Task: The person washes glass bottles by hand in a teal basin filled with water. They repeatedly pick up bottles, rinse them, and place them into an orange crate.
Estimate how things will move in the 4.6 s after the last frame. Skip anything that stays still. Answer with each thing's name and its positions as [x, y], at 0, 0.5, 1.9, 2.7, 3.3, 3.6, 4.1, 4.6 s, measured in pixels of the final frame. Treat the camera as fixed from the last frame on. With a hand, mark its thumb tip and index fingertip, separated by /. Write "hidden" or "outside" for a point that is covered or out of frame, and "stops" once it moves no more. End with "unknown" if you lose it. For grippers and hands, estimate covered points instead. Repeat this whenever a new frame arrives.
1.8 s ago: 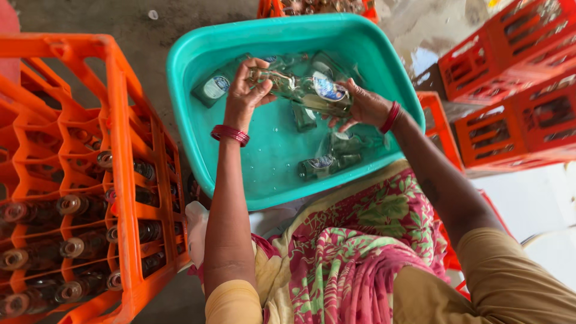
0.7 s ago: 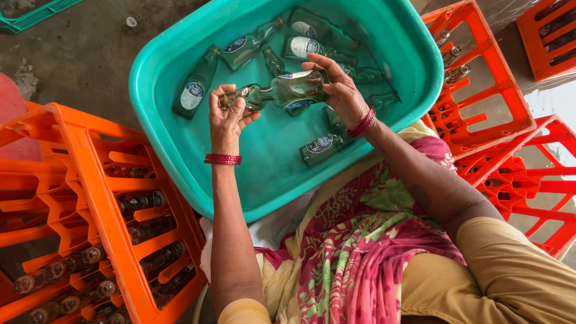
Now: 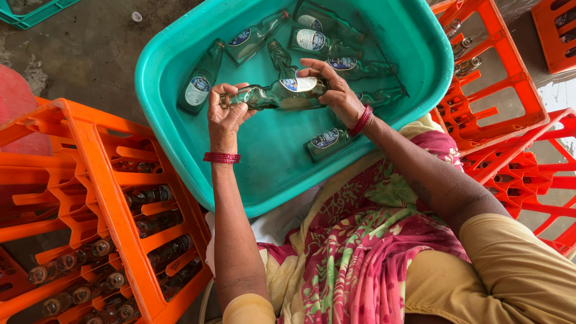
glass soda bottle with blue and white label: [275, 94] [274, 98] [291, 110] [290, 108] [291, 110] [262, 109] [313, 79] [324, 92]
left hand: [244, 105]/[232, 90] [240, 108]/[229, 87] [265, 104]/[251, 92] [267, 105]/[242, 92] [265, 107]/[240, 94] [246, 93]/[221, 81] [275, 74]/[245, 55] [287, 116]/[253, 92]
right hand: [324, 100]/[302, 62] [323, 109]/[297, 70] [315, 131]/[309, 98] [317, 133]/[310, 99] [313, 135]/[307, 101] [290, 138]/[285, 97] [356, 103]/[347, 70] [370, 83]/[367, 58]

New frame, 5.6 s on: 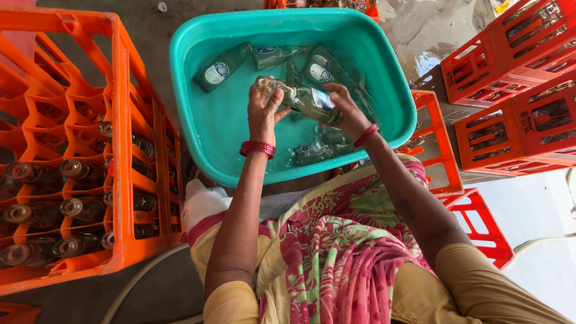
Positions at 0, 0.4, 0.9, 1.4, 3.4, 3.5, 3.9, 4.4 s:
glass soda bottle with blue and white label: [300, 98] [291, 97] [318, 86] [331, 76] hidden [21, 99] [69, 103] [87, 105]
left hand: [278, 89]/[270, 79] [267, 86]/[251, 82] [225, 84]/[211, 81] [229, 82]/[215, 79] unknown
right hand: [329, 103]/[325, 90] [302, 119]/[305, 81] [335, 109]/[332, 72] [354, 98]/[349, 58] unknown

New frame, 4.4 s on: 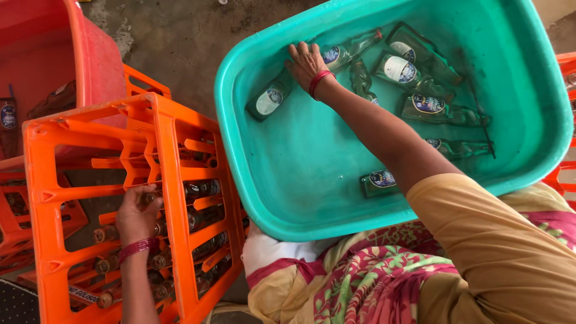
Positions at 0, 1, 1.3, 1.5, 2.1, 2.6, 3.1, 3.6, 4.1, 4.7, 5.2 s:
glass soda bottle with blue and white label: [275, 93] [303, 141] [303, 147] [301, 149] [306, 160] [294, 140] [296, 148] [294, 147] [305, 147] [311, 145] [305, 131]
left hand: [160, 195]/[149, 186] [282, 127]/[274, 121] [284, 123]/[277, 118] [284, 126]/[276, 120] [289, 123]/[284, 122] [254, 120]/[268, 119] [250, 125]/[267, 125] [281, 128]/[274, 128] [281, 126]/[280, 123] [295, 120]/[282, 119] [268, 127]/[273, 103]
right hand: [300, 72]/[292, 64] [300, 158]/[297, 135] [299, 153]/[298, 138] [314, 135]/[314, 126] [299, 134]/[297, 132] [293, 157]/[297, 134] [296, 155]/[291, 132] [292, 168]/[290, 139] [314, 177]/[317, 142] [311, 169]/[311, 140] [308, 164]/[314, 118]

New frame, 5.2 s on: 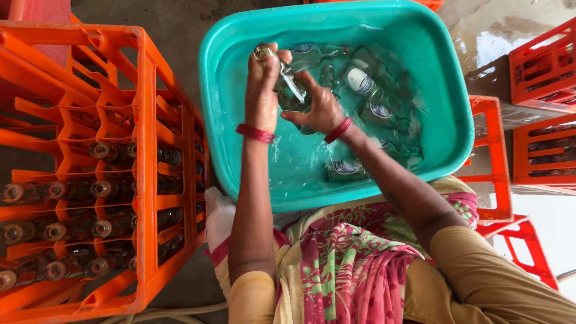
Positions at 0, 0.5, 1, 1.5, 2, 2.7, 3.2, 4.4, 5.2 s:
glass soda bottle with blue and white label: [288, 88] [317, 88] [325, 90] [351, 90] [319, 106] [339, 100] [346, 100] [358, 96] [359, 91]
left hand: [272, 62]/[273, 45] [281, 81]/[283, 60] [286, 83]/[283, 73] [317, 102]/[311, 73] [288, 83]/[291, 71] [304, 89]/[304, 71] [307, 90]/[306, 69] [313, 92]/[313, 69] [309, 89]/[312, 65]
right hand: [286, 121]/[296, 79] [327, 101]/[321, 64] [376, 95]/[373, 69] [405, 96]/[393, 84] [361, 115]/[353, 103] [380, 110]/[378, 98] [386, 107]/[386, 95] [398, 104]/[399, 88] [401, 101]/[403, 79]

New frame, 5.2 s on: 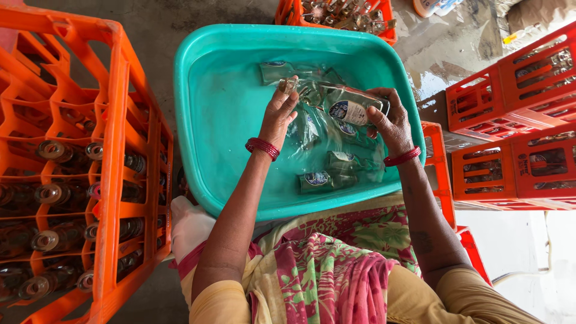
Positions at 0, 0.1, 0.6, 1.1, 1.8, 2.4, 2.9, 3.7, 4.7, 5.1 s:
glass soda bottle with blue and white label: [335, 101] [336, 99] [340, 97] [342, 96] [346, 96] [349, 94] [352, 91] [321, 89] [339, 84] [339, 83]
left hand: [293, 95]/[293, 78] [293, 95]/[293, 77] [295, 95]/[296, 78] [296, 96]/[296, 80] [298, 97]/[301, 86] [301, 101]/[306, 91] [303, 101]/[306, 91] [288, 81]/[288, 60] [289, 86]/[291, 67] [290, 87]/[292, 68]
right hand: [370, 108]/[370, 94] [370, 108]/[371, 93] [373, 108]/[377, 87] [374, 108]/[380, 83] [381, 96]/[384, 81] [384, 84]/[388, 76] [384, 81]/[390, 71] [371, 93]/[345, 98] [387, 77]/[380, 74] [389, 76]/[382, 72]

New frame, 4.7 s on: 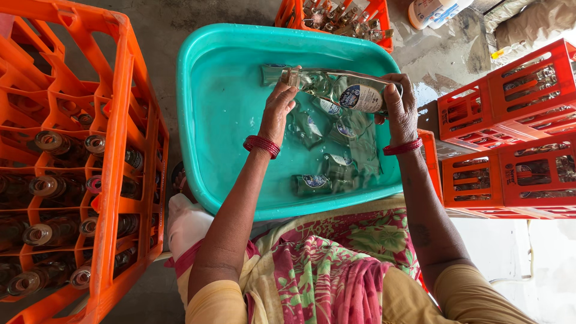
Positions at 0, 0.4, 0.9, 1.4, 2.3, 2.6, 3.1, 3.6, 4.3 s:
glass soda bottle with blue and white label: [342, 89] [343, 88] [345, 89] [347, 87] [347, 85] [348, 85] [352, 84] [365, 83] [364, 94]
left hand: [292, 88]/[295, 70] [294, 90]/[296, 71] [294, 91]/[298, 72] [294, 93]/[296, 74] [296, 95]/[299, 79] [296, 96]/[299, 78] [300, 101]/[303, 91] [274, 133]/[272, 137] [302, 91]/[314, 105]
right hand: [391, 85]/[384, 81] [394, 84]/[386, 79] [395, 83]/[389, 77] [394, 82]/[392, 72] [392, 83]/[394, 66] [391, 82]/[395, 65] [395, 75]/[400, 63] [400, 69]/[411, 62] [378, 95]/[399, 71]

